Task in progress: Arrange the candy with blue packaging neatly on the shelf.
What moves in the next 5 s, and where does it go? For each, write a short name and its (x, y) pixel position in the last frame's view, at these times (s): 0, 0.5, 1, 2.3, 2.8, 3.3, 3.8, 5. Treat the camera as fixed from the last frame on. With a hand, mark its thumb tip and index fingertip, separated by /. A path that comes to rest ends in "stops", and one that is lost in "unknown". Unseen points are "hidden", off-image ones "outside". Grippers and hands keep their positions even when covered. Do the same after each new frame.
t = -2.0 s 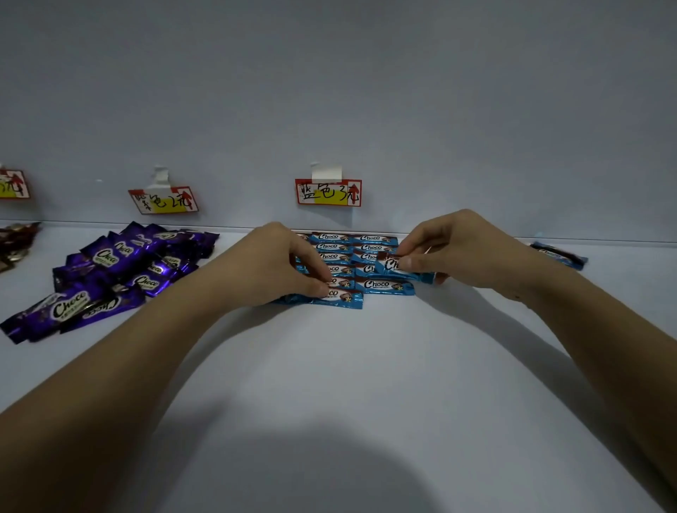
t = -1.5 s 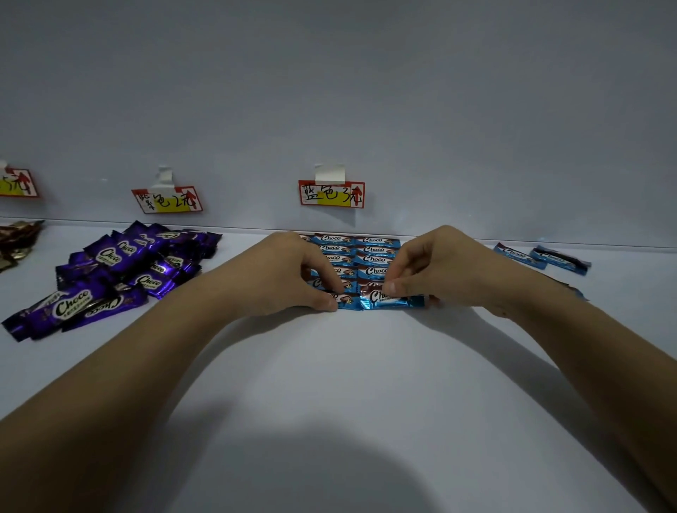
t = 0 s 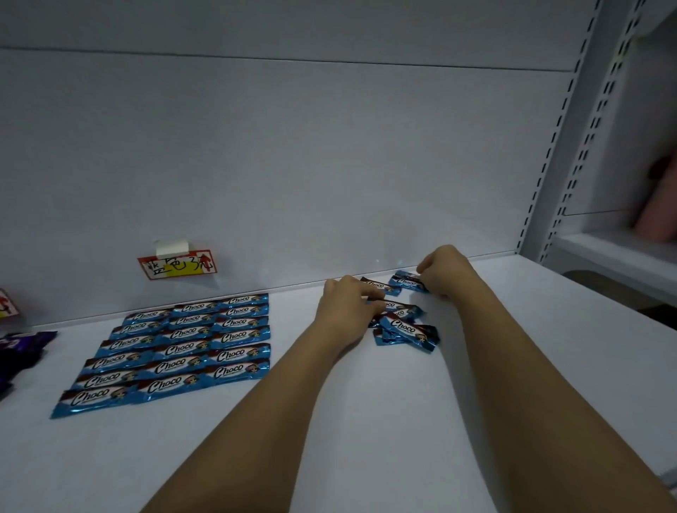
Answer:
blue Choco candy bar: (381, 287) (362, 279) (345, 239) (36, 459) (61, 432) (53, 437) hidden (76, 425)
blue Choco candy bar: (409, 281) (406, 290) (372, 274) (153, 437) (156, 406) (149, 408) (157, 405) (157, 405)
left hand: (382, 296)/(384, 289) (350, 282)/(354, 272) (323, 250)/(330, 234) (59, 449)/(77, 421) (68, 427)/(83, 406) (74, 427)/(88, 401) (178, 347)/(187, 323) (376, 292)/(377, 285)
right hand: (429, 277)/(423, 271) (418, 278)/(409, 271) (374, 272)/(377, 275) (153, 443)/(134, 431) (151, 408)/(136, 398) (134, 407)/(121, 399) (225, 317)/(223, 318) (403, 289)/(408, 280)

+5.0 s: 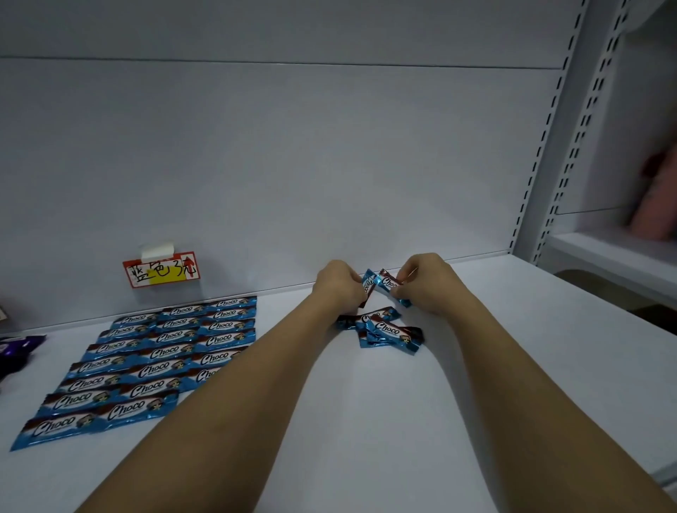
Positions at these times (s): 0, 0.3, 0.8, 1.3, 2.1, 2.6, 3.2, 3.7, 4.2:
blue Choco candy bar: (366, 286) (307, 279) (15, 401) (9, 464) (13, 482) (27, 454) stops
blue Choco candy bar: (394, 287) (367, 282) (192, 340) (202, 388) (178, 403) (191, 402) (206, 399) stops
left hand: (364, 293)/(365, 287) (315, 286)/(309, 281) (23, 414)/(48, 401) (13, 450)/(21, 436) (25, 482)/(51, 436) (32, 458)/(54, 412) (173, 360)/(188, 336) (384, 341)/(382, 316) (293, 369)/(307, 351)
right hand: (391, 291)/(396, 282) (364, 275)/(360, 278) (163, 337)/(162, 334) (169, 384)/(161, 383) (121, 426)/(112, 423) (91, 501)/(73, 484) (253, 304)/(247, 300) (386, 326)/(374, 340) (350, 349)/(336, 349)

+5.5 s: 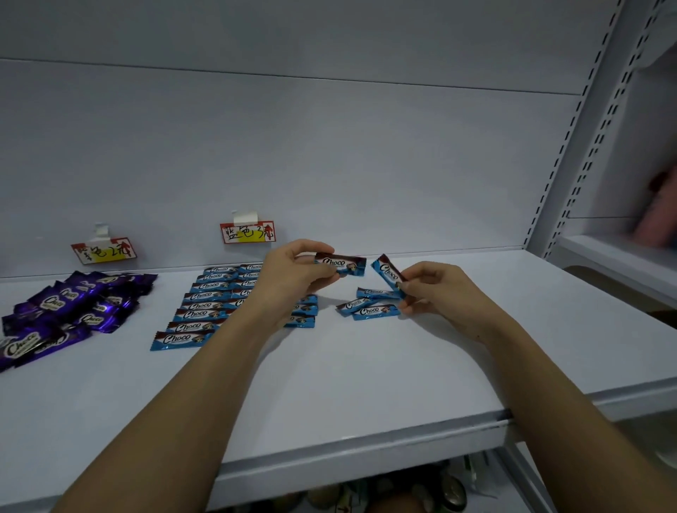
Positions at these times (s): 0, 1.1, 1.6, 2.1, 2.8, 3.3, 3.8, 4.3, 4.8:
blue Choco candy bar: (341, 263) (243, 333) stops
blue Choco candy bar: (390, 275) (292, 320) (284, 331) stops
blue Choco candy bar: (357, 305) (357, 305) (357, 305) (357, 305) (360, 301) (334, 284) (180, 328) (169, 356) (180, 354)
blue Choco candy bar: (378, 295) (378, 295) (378, 295) (378, 295) (376, 293) (366, 274) (308, 289) (227, 318) (237, 348)
left hand: (335, 270)/(335, 252) (239, 328)/(244, 317) (242, 337)/(248, 325) (263, 292)/(268, 287) (366, 304)/(359, 300) (333, 287)/(333, 275) (180, 327)/(186, 312) (163, 352)/(175, 334) (177, 358)/(190, 337)
right hand: (405, 286)/(400, 284) (301, 313)/(294, 311) (290, 322)/(287, 322) (371, 268)/(363, 271) (389, 293)/(383, 296) (375, 275)/(369, 272) (318, 291)/(311, 287) (234, 315)/(227, 311) (236, 341)/(226, 340)

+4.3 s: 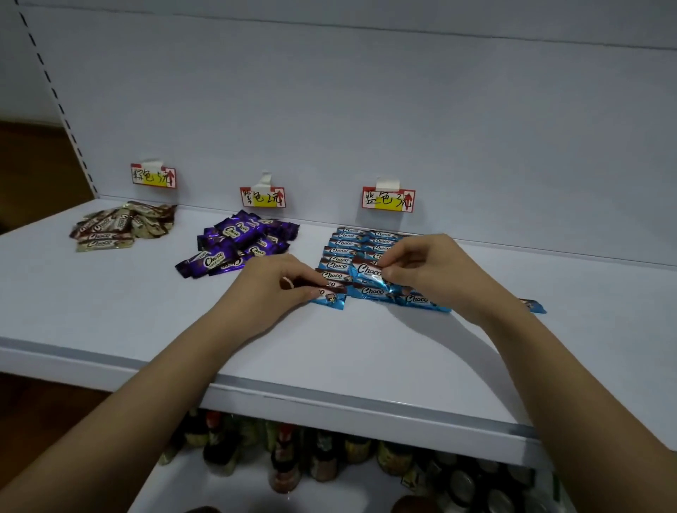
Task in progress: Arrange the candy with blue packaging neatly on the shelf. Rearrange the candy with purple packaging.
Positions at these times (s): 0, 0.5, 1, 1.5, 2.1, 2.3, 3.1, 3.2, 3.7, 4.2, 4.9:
blue Choco candy bar: (322, 296) (329, 297) (324, 298) hidden hidden hidden hidden hidden hidden hidden (284, 293)
blue Choco candy bar: (376, 275) (379, 304) stops
blue Choco candy bar: (531, 306) (531, 306) (531, 306) (531, 306) (490, 312) (447, 314) (416, 314) stops
pile of purple Choco candies: (237, 243) (237, 243) (237, 243) (237, 243) (237, 243) (237, 243) (237, 243) (237, 243) (234, 245) (255, 238) (185, 277)
left hand: (318, 291)/(330, 278) (327, 299)/(338, 284) (325, 298)/(335, 288) (379, 315)/(381, 305) (370, 312)/(380, 299) (370, 309)/(380, 298) (333, 288)/(343, 270) (312, 292)/(320, 273) (244, 271)/(207, 223) (263, 256)/(250, 211) (176, 311)/(191, 257)
right hand: (383, 273)/(379, 268) (380, 298)/(373, 295) (381, 283)/(377, 285) (506, 279)/(491, 277) (492, 302)/(482, 302) (445, 302)/(439, 298) (407, 282)/(398, 284) (379, 291)/(370, 294) (235, 235)/(247, 235) (242, 208)/(246, 213) (178, 243)/(192, 260)

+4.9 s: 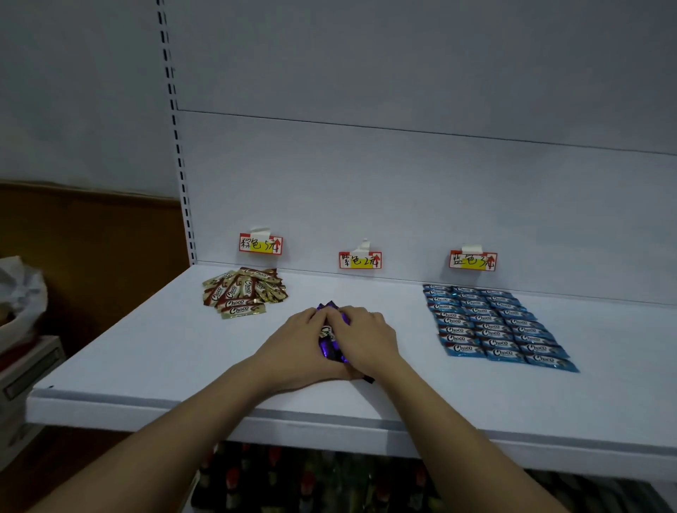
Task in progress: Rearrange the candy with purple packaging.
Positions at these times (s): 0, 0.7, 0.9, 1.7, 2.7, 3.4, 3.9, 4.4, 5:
pile of purple Choco candies: (332, 338) (331, 352) stops
purple Choco candy bar: hidden hidden hidden (355, 293) (360, 287) (353, 278) stops
purple Choco candy bar: hidden hidden hidden (320, 310) (320, 310) (320, 310) (320, 310) (323, 310) (327, 275)
left hand: (365, 372)/(348, 320) (336, 273)/(338, 274) (338, 297)/(344, 292) (307, 268)/(316, 263) (336, 289)/(333, 288) (338, 286)/(335, 275) (338, 280)/(341, 285) (325, 316)/(333, 305) (327, 282)/(332, 275)
right hand: (334, 308)/(332, 322) (341, 281)/(340, 287) (349, 294)/(345, 299) (372, 277)/(366, 281) (362, 291)/(366, 294) (351, 286)/(353, 288) (357, 278)/(349, 279) (333, 306)/(332, 305) (314, 321)/(314, 309)

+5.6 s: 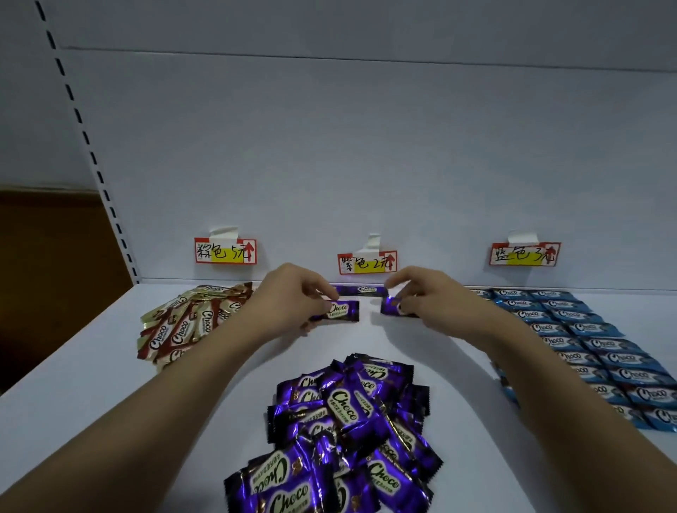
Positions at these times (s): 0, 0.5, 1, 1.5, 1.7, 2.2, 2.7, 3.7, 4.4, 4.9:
purple Choco candy bar: (336, 310) (336, 319) (333, 315) (329, 306) stops
purple Choco candy bar: (398, 307) (394, 320) (401, 295) (397, 292) (399, 292) stops
purple Choco candy bar: (347, 407) (347, 407) (347, 407) (347, 407) (347, 407) (347, 407) (347, 407) (344, 367) (314, 292) (347, 331)
purple Choco candy bar: hidden hidden hidden hidden hidden hidden hidden (365, 394) (351, 371) (407, 324)
left hand: (329, 303)/(338, 298) (335, 318)/(340, 311) (325, 307)/(333, 316) (351, 327)/(341, 301) (351, 331)/(335, 298) (350, 325)/(338, 293) (354, 311)/(347, 285) (335, 366)/(341, 356) (307, 294)/(311, 285) (338, 324)/(342, 322)
right hand: (402, 300)/(384, 291) (394, 317)/(385, 309) (403, 291)/(386, 285) (392, 305)/(392, 307) (382, 312)/(371, 290) (373, 324)/(359, 308) (371, 325)/(358, 306) (356, 326)/(350, 332) (341, 390)/(345, 362) (402, 319)/(399, 316)

